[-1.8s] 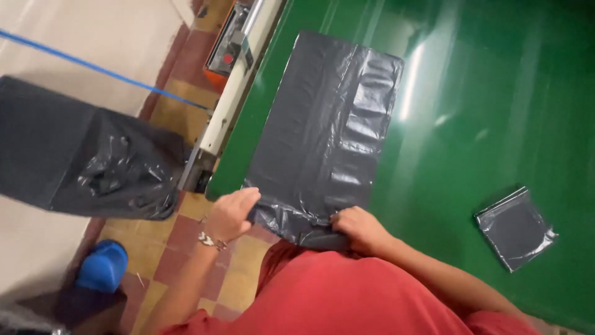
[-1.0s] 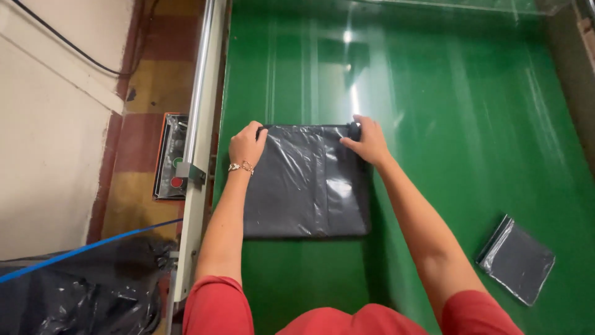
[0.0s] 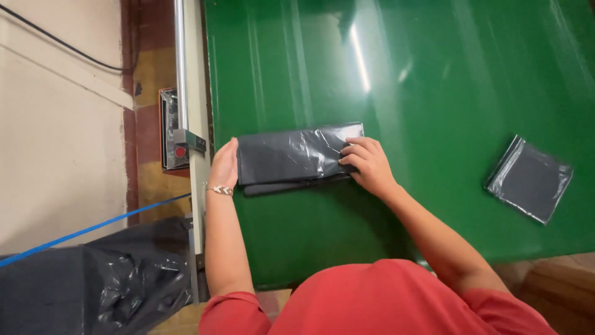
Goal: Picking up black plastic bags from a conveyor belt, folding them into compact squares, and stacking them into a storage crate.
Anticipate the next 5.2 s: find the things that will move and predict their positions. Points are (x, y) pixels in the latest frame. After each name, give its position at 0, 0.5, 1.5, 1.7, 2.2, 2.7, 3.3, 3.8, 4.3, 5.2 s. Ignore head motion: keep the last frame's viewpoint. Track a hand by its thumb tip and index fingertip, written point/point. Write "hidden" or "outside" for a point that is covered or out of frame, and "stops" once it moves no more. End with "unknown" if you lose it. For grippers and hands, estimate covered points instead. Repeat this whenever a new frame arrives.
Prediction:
black plastic bag: (299, 158) (305, 161) (327, 187) (325, 181) (363, 190) (554, 185) (543, 177) outside outside outside
folded black plastic bag: (529, 180) (529, 180) (529, 180) (529, 180) (529, 180) (540, 173) (520, 169) (591, 206) outside hidden
left hand: (234, 141)/(236, 138) (311, 162)/(302, 139) (290, 167)/(304, 196) (298, 176)/(289, 183) (341, 181)/(332, 179) (517, 165)/(497, 164) (512, 160)/(495, 148) (581, 200)/(587, 197) outside outside
right hand: (346, 167)/(343, 163) (293, 172)/(296, 135) (331, 216)/(324, 211) (339, 187)/(332, 182) (355, 200)/(351, 193) (557, 196)/(585, 176) (551, 186)/(578, 166) (594, 215)/outside outside outside

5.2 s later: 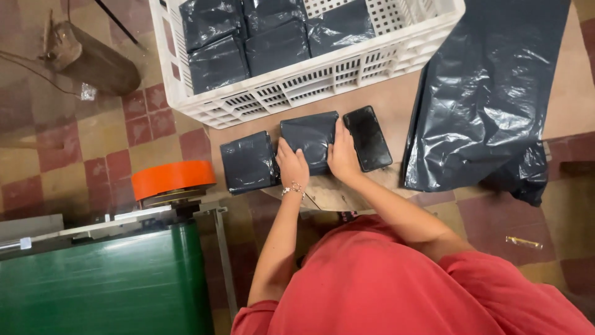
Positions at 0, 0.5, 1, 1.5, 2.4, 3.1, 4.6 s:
black plastic bag: (310, 141) (309, 146) (313, 150) (309, 133) outside (135, 68) hidden
stack of folded black bags: (310, 149) (310, 150) (314, 153) (309, 134) outside (135, 68) hidden
left hand: (298, 152)/(281, 139) (301, 155)/(284, 141) (307, 146)/(287, 141) (272, 126)/(266, 115) (270, 74)/(250, 76) (294, 228)/(281, 208) outside
right hand: (332, 146)/(339, 118) (329, 149)/(334, 126) (319, 148)/(338, 127) (312, 132)/(322, 109) outside (234, 172)/(235, 164) (191, 288)/(189, 269)

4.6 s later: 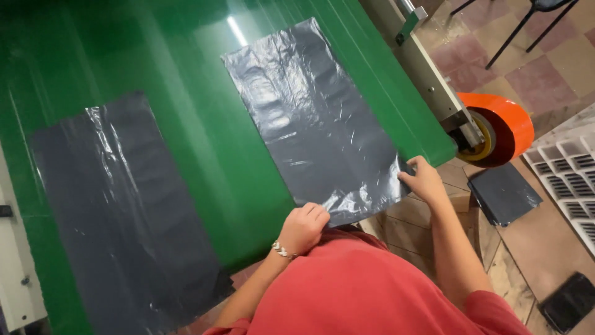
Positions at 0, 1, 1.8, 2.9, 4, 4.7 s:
black plastic bag: (314, 126) (307, 113) (314, 121) (312, 141) (331, 148) (331, 148)
black plastic bag: (125, 219) (125, 219) (125, 219) (125, 219) (125, 219) (135, 208)
left hand: (320, 221)/(324, 218) (245, 102)/(231, 94) (231, 127)/(266, 126) (293, 186)/(270, 152) (302, 155)/(287, 150) (126, 325)/(117, 314)
right hand: (396, 174)/(407, 165) (316, 75)/(319, 49) (347, 113)/(343, 107) (337, 137)/(349, 103) (373, 158)/(374, 152) (201, 288)/(183, 293)

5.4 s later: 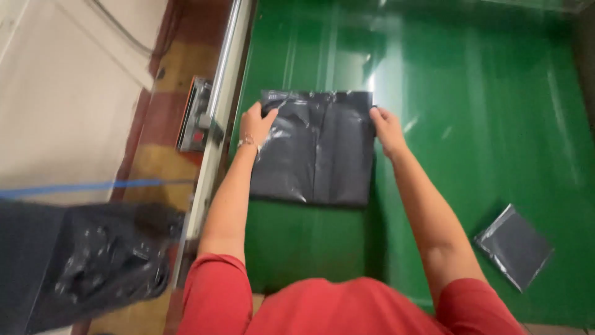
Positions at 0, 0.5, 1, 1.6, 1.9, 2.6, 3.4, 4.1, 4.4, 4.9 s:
black plastic bag: (514, 248) (514, 248) (514, 248) (514, 248) (514, 248) (514, 248) (514, 248) (515, 234) (510, 236) (548, 269)
black plastic bag: (313, 149) (312, 151) (302, 167) (308, 174) (311, 171) (321, 194) (358, 204) (505, 233) (503, 234) (540, 266)
left hand: (276, 112)/(266, 114) (318, 141)/(313, 133) (239, 133)/(267, 139) (318, 171)/(310, 144) (294, 191)/(279, 153) (290, 173)/(298, 196) (353, 199)/(345, 195) (504, 216)/(489, 214) (506, 218)/(494, 207) (545, 251)/(557, 236)
right hand: (371, 109)/(366, 112) (347, 119)/(361, 105) (357, 180)/(350, 174) (305, 175)/(318, 149) (341, 174)/(363, 145) (324, 229)/(319, 229) (372, 232)/(386, 217) (535, 252)/(568, 244) (528, 253)/(563, 245) (556, 276)/outside

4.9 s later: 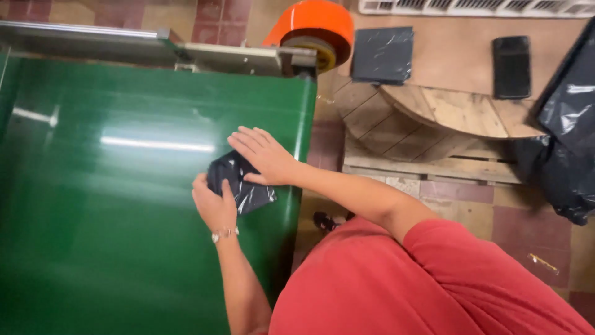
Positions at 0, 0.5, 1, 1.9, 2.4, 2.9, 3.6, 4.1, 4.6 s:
black plastic bag: (242, 181) (367, 136) (451, 71) hidden hidden hidden hidden hidden hidden
black plastic bag: (242, 183) (366, 136) (450, 69) (449, 59) stops
left hand: (225, 182)/(207, 176) (357, 127)/(359, 120) (429, 88)/(428, 87) (384, 161)/(381, 160) (331, 225)/(326, 221) (289, 300)/(284, 291) (273, 283)/(268, 278) (261, 323)/(258, 317) outside
right hand: (245, 180)/(229, 140) (377, 132)/(358, 111) (473, 58)/(478, 45) (439, 89)/(444, 63) (327, 231)/(322, 232) (285, 295)/(274, 299) (259, 293)/(251, 297) outside outside/(234, 334)

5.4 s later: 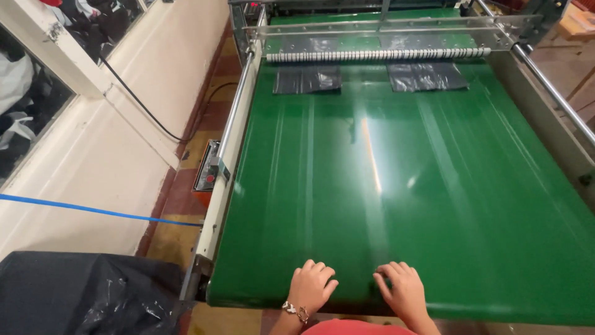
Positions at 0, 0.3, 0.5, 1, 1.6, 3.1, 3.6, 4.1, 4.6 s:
black plastic bag: (423, 67) (423, 67) (423, 67) (470, 207) (489, 234) (450, 211) (445, 235) (458, 234) (457, 233)
left hand: (336, 281)/(330, 278) (365, 290)/(361, 285) (397, 301)/(393, 294) (449, 321)/(466, 290) (488, 309)/(492, 310) (424, 184)/(430, 194) (376, 219)/(377, 217) (466, 247)/(454, 223) (420, 257)/(416, 256)
right hand: (375, 275)/(379, 276) (415, 263)/(417, 262) (457, 255)/(462, 248) (537, 277)/(576, 278) (579, 325)/(584, 304) (469, 176)/(473, 171) (504, 255)/(503, 251) (439, 232)/(447, 207) (434, 270)/(432, 237)

